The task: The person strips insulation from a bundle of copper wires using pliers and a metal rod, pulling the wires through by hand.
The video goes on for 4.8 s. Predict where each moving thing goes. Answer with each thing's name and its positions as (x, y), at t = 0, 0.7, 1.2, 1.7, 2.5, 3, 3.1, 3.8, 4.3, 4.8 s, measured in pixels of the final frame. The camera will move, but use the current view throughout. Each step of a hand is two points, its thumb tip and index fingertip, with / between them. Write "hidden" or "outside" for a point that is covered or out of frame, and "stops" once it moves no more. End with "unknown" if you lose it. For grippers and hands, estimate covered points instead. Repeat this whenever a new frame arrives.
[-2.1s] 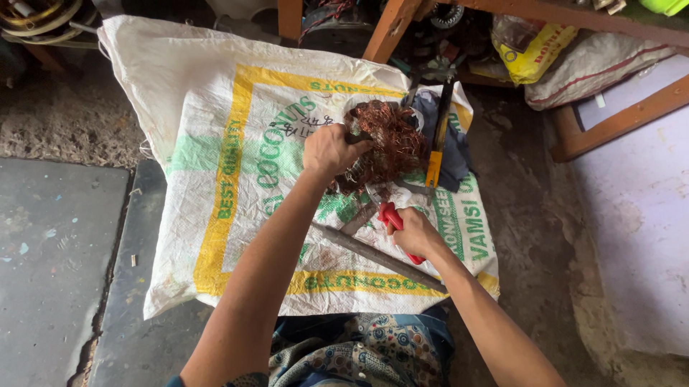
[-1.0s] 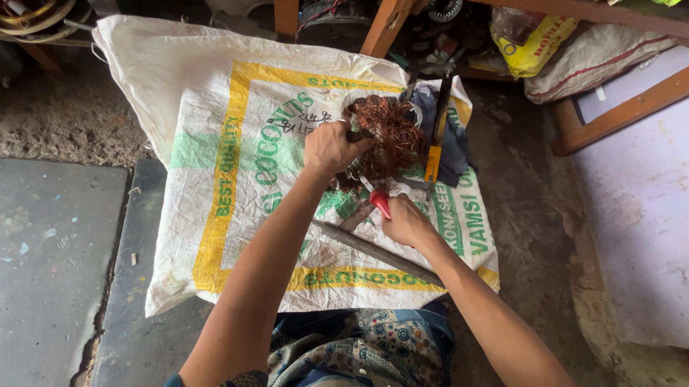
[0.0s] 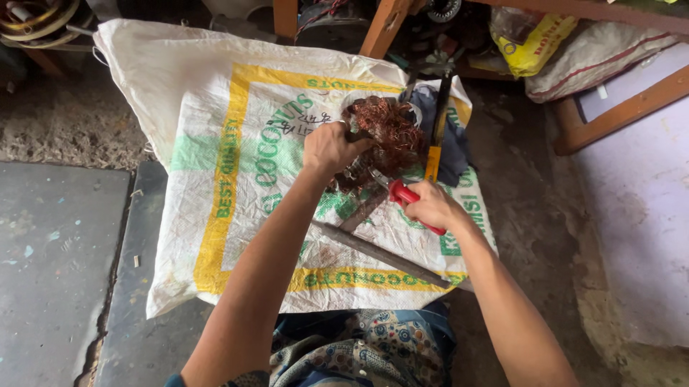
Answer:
red-handled pliers: (404, 195) (401, 211) (394, 207) stops
right hand: (410, 214)/(407, 209) (405, 234)/(395, 221) (403, 228)/(396, 221) (401, 223)/(398, 220) (382, 225)/(406, 218) (382, 224)/(408, 228) (392, 221)/(409, 223) (406, 227)/(411, 212) (378, 228)/(408, 224) (377, 227)/(404, 226)

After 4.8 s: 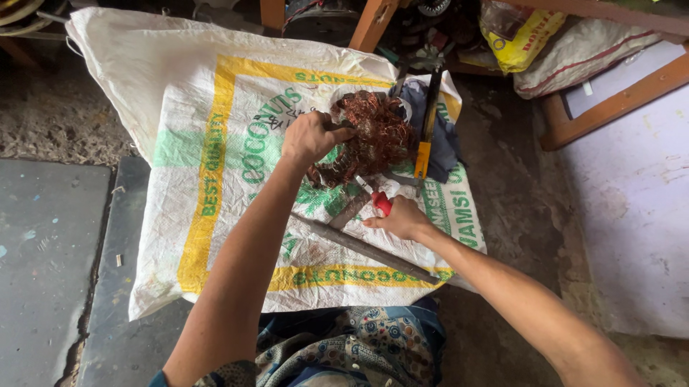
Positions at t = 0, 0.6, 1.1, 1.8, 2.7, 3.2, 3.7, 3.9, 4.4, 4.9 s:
red-handled pliers: (382, 203) (401, 186) (392, 201) (384, 207) (387, 199) (383, 196) (386, 198) (387, 205) stops
left hand: (355, 133)/(332, 133) (352, 129)/(318, 132) (357, 133)/(326, 136) (364, 140)/(332, 141) stops
right hand: (368, 225)/(394, 224) (412, 199)/(418, 196) (402, 226)/(398, 209) (384, 228)/(391, 222) (385, 216)/(389, 209) (376, 206)/(382, 210) (364, 205)/(384, 217) (367, 210)/(383, 218) (364, 223)/(389, 225) (366, 226)/(391, 224)

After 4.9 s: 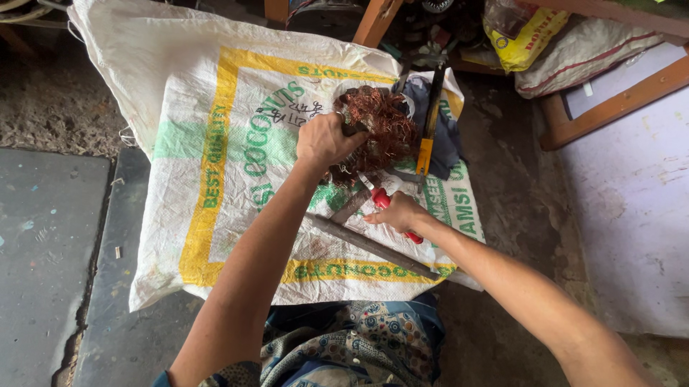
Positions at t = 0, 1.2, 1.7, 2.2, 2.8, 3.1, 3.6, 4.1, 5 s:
left hand: (367, 135)/(336, 138) (360, 133)/(333, 134) (363, 132)/(333, 132) (352, 129)/(327, 130) (367, 136)/(334, 137) stops
right hand: (366, 222)/(391, 219) (385, 221)/(380, 210) (377, 212)/(380, 214) (385, 216)/(381, 213) (369, 205)/(386, 199) (365, 208)/(379, 215) (362, 220)/(385, 218) (366, 223)/(387, 220) (388, 212)/(389, 199)

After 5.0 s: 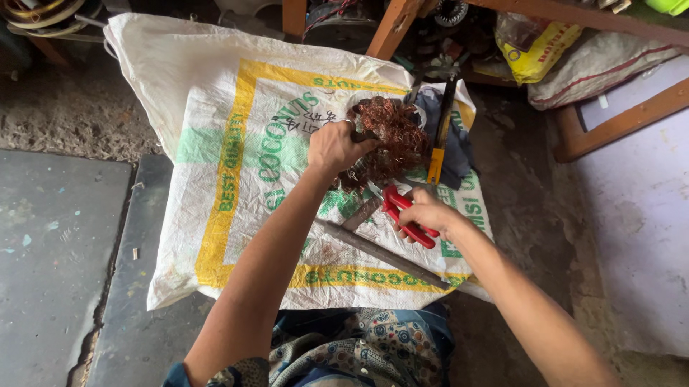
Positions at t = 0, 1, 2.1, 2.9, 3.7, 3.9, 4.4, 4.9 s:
right hand: (401, 220)/(402, 207) (399, 219)/(400, 219) (378, 226)/(403, 221) (391, 214)/(394, 214) (400, 231)/(392, 228) (401, 231)/(390, 228) (396, 232)/(391, 230) (387, 224)/(394, 216)

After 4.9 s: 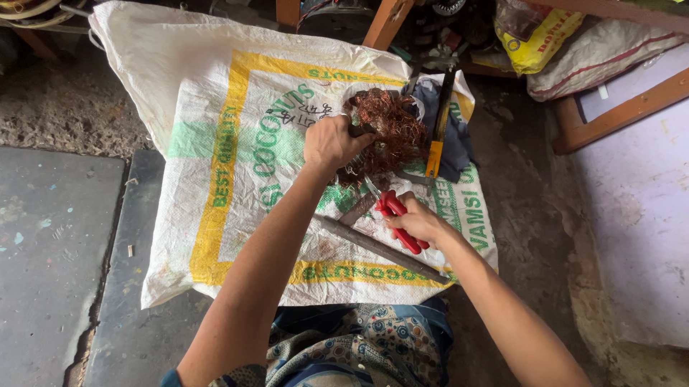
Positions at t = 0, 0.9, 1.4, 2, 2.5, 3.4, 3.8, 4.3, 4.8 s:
red-handled pliers: (393, 209) (391, 207) (392, 197) (393, 208) (394, 207) (388, 200) (383, 199) (385, 195) (385, 193)
right hand: (385, 219)/(393, 211) (371, 219)/(386, 225) (408, 217)/(409, 214) (397, 230)/(397, 214) (398, 229)/(384, 218) (392, 217)/(397, 211) (374, 208)/(397, 197) (364, 215)/(386, 201) (369, 214)/(383, 200)

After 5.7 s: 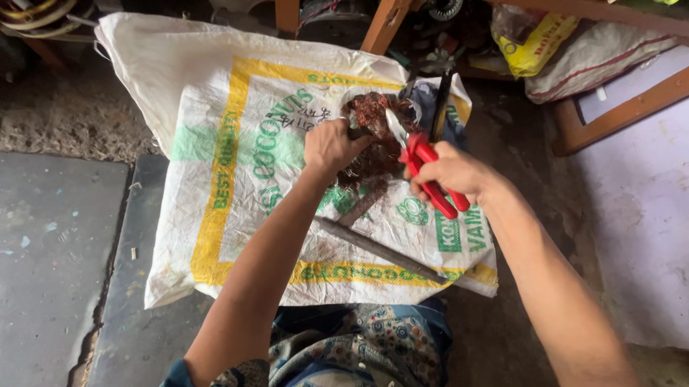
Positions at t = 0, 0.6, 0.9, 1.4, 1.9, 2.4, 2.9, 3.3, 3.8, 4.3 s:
red-handled pliers: (420, 159) (393, 202) (388, 202) (389, 191) (390, 203) (383, 213) (392, 210) (386, 207) (392, 205) (385, 200)
left hand: (370, 140)/(341, 141) (363, 135)/(340, 139) stops
right hand: (414, 191)/(407, 171) (408, 223)/(407, 215) (403, 218)/(402, 209) (391, 207)/(391, 205) (387, 218)/(386, 217) (387, 232)/(393, 221) (403, 236)/(397, 233) (396, 233)/(399, 226) (406, 231)/(400, 226) (396, 225)/(392, 220)

